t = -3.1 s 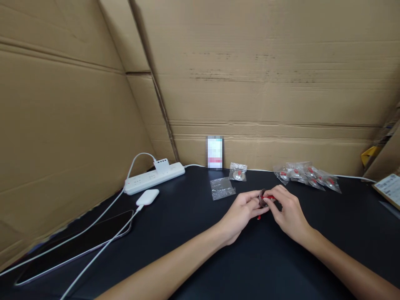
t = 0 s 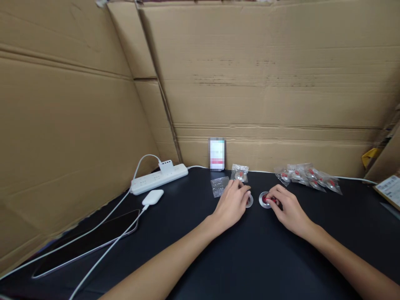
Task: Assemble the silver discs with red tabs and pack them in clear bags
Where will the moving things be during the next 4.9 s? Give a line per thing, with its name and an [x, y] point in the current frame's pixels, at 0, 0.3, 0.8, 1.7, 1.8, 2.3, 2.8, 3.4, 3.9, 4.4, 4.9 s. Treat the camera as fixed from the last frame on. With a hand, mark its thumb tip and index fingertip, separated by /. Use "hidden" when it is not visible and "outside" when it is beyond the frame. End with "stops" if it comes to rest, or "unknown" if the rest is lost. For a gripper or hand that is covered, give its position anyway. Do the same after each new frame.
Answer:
silver disc with red tab: [249, 201] [256, 197] [258, 196] [260, 197] [262, 198] [260, 196] [260, 197] [261, 198] [255, 200] [249, 199] [247, 200]
left hand: [250, 192]/[253, 189] [262, 196]/[266, 201] [257, 195]/[258, 197] [268, 199]/[267, 197] [268, 200]/[267, 198] [264, 196]/[262, 197] [266, 198]/[262, 199] [267, 199]/[262, 201] [266, 199]/[261, 201] [253, 191]/[255, 193] [248, 196]/[248, 198]
right hand: [269, 198]/[266, 203] [267, 199]/[264, 201] [271, 192]/[266, 191] [268, 198]/[263, 199] [269, 199]/[264, 199] [269, 200]/[261, 197] [268, 199]/[262, 200] [266, 201]/[261, 201] [260, 203]/[262, 193] [267, 197]/[263, 193] [271, 187]/[264, 189]

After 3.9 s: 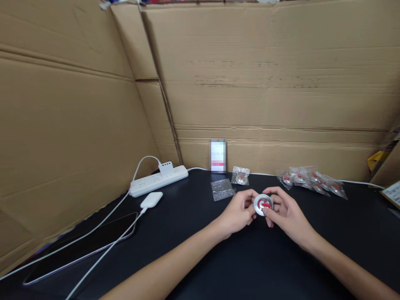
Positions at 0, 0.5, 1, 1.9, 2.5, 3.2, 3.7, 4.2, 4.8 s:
silver disc with red tab: [257, 204] [250, 203] [248, 204] [260, 196] [260, 202] [263, 207] [262, 234] [260, 241] [256, 249]
silver disc with red tab: [264, 204] [267, 201] [269, 196] [262, 196] [262, 202] [266, 206] [264, 233] [262, 241] [258, 249]
left hand: [268, 204]/[263, 206] [255, 194]/[256, 197] [249, 200]/[249, 202] [260, 191]/[265, 188] [262, 199]/[266, 191] [270, 206]/[271, 203] [271, 230]/[270, 234] [269, 236]/[265, 241] [264, 243]/[264, 250]
right hand: [263, 208]/[264, 197] [270, 201]/[265, 197] [273, 191]/[266, 192] [266, 205]/[263, 191] [266, 201]/[267, 202] [272, 201]/[276, 209] [274, 227]/[253, 221] [271, 236]/[265, 237] [268, 253]/[266, 243]

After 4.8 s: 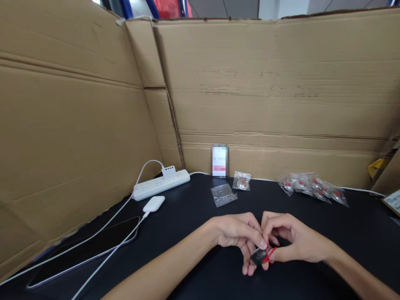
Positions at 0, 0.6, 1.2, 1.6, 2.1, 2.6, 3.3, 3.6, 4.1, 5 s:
silver disc with red tab: [258, 256] [258, 247] [263, 217] [263, 217] [265, 208] [272, 200] [264, 207] [267, 204] [260, 215] [262, 216]
silver disc with red tab: [260, 256] [260, 247] [264, 217] [265, 217] [266, 208] [273, 200] [265, 207] [267, 204] [260, 215] [263, 216]
clear plastic bag: [223, 195] [223, 195] [223, 195] [229, 198] [261, 201] [256, 204] [254, 212] [257, 207] [258, 217] [264, 221]
left hand: [266, 250]/[266, 257] [263, 236]/[269, 253] [242, 189]/[242, 198] [227, 198]/[223, 190] [258, 203]/[252, 204] [258, 204]/[259, 199] [263, 211]/[266, 203] [265, 207]/[266, 197] [272, 219]/[274, 209] [266, 208]/[273, 200]
right hand: [270, 260]/[268, 250] [269, 246]/[271, 244] [270, 214]/[270, 217] [270, 213]/[271, 216] [272, 205]/[272, 209] [279, 199]/[279, 200] [271, 206]/[270, 207] [273, 203]/[273, 204] [266, 213]/[263, 214] [269, 211]/[266, 210]

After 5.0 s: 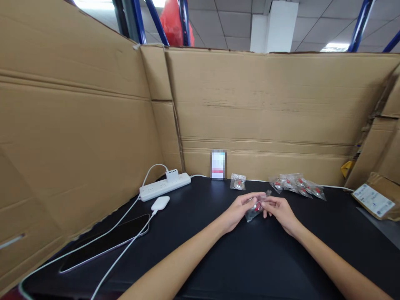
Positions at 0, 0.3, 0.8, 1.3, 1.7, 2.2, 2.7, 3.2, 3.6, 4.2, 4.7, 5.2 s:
silver disc with red tab: [256, 208] [265, 212] [269, 225] [266, 231] [267, 229] [270, 228] [267, 230] [269, 235] [265, 234] [267, 231] [265, 233] [261, 225]
silver disc with red tab: [256, 208] [266, 212] [270, 225] [267, 231] [268, 230] [271, 228] [268, 230] [270, 235] [266, 234] [268, 231] [266, 233] [262, 225]
clear plastic bag: [256, 208] [267, 208] [270, 222] [268, 229] [270, 228] [271, 227] [269, 230] [271, 235] [266, 233] [268, 230] [267, 232] [261, 225]
left hand: [258, 200]/[264, 195] [259, 208]/[259, 200] [266, 218]/[261, 211] [266, 217]/[264, 220] [267, 219]/[262, 217] [268, 220]/[266, 216] [268, 216]/[267, 214] [266, 214]/[266, 209] [261, 211]/[264, 206] [260, 211]/[264, 209] [261, 211]/[264, 208] [257, 203]/[258, 206]
right hand: [261, 204]/[259, 204] [270, 200]/[271, 203] [276, 214]/[276, 211] [274, 220]/[277, 219] [275, 217]/[277, 216] [277, 215]/[279, 214] [274, 218]/[276, 218] [277, 218]/[276, 214] [275, 219]/[274, 215] [276, 217]/[276, 214] [274, 217]/[272, 211] [271, 208]/[269, 208]

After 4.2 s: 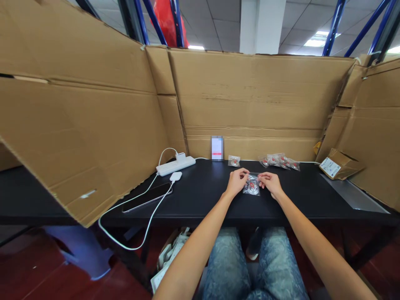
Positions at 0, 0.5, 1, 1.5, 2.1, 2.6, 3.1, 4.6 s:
silver disc with red tab: [252, 187] [251, 188] [248, 181] [244, 176] [242, 170] [243, 174] [243, 174] [231, 158]
silver disc with red tab: [252, 187] [252, 188] [248, 181] [245, 176] [243, 170] [244, 174] [243, 173] [231, 158]
clear plastic bag: [252, 184] [251, 185] [247, 178] [244, 173] [242, 167] [243, 171] [243, 171] [231, 156]
left hand: [248, 176]/[250, 174] [248, 176]/[250, 174] [245, 171]/[246, 173] [245, 171]/[245, 169] [246, 172]/[245, 177] [244, 174]/[242, 180] [241, 175]/[235, 180] [225, 161]/[225, 159]
right hand: [258, 178]/[258, 177] [256, 178]/[256, 176] [255, 172]/[254, 174] [250, 165]/[249, 171] [245, 173]/[246, 177] [246, 175]/[246, 178] [247, 174]/[248, 177] [249, 168]/[250, 170]

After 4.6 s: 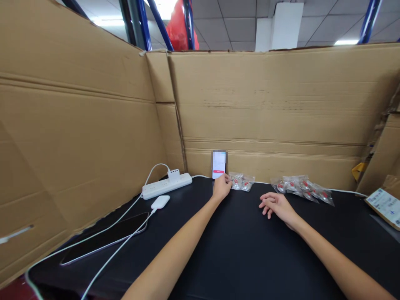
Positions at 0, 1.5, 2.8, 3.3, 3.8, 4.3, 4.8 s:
clear plastic bag: [279, 186] hidden [253, 206] [251, 199] [252, 202] [255, 199] [256, 191]
pair of silver discs with red tabs: [280, 187] hidden [252, 207] [246, 202] [251, 205] [251, 200] [243, 191]
left hand: [231, 182]/[231, 179] [245, 191]/[245, 183] [258, 202]/[260, 200] [251, 197]/[252, 196] [256, 201]/[259, 198] [258, 203]/[257, 193] [249, 188]/[244, 186]
right hand: [262, 200]/[262, 200] [264, 188]/[264, 177] [259, 200]/[255, 194] [265, 193]/[265, 196] [260, 197]/[260, 202] [264, 193]/[265, 202] unknown

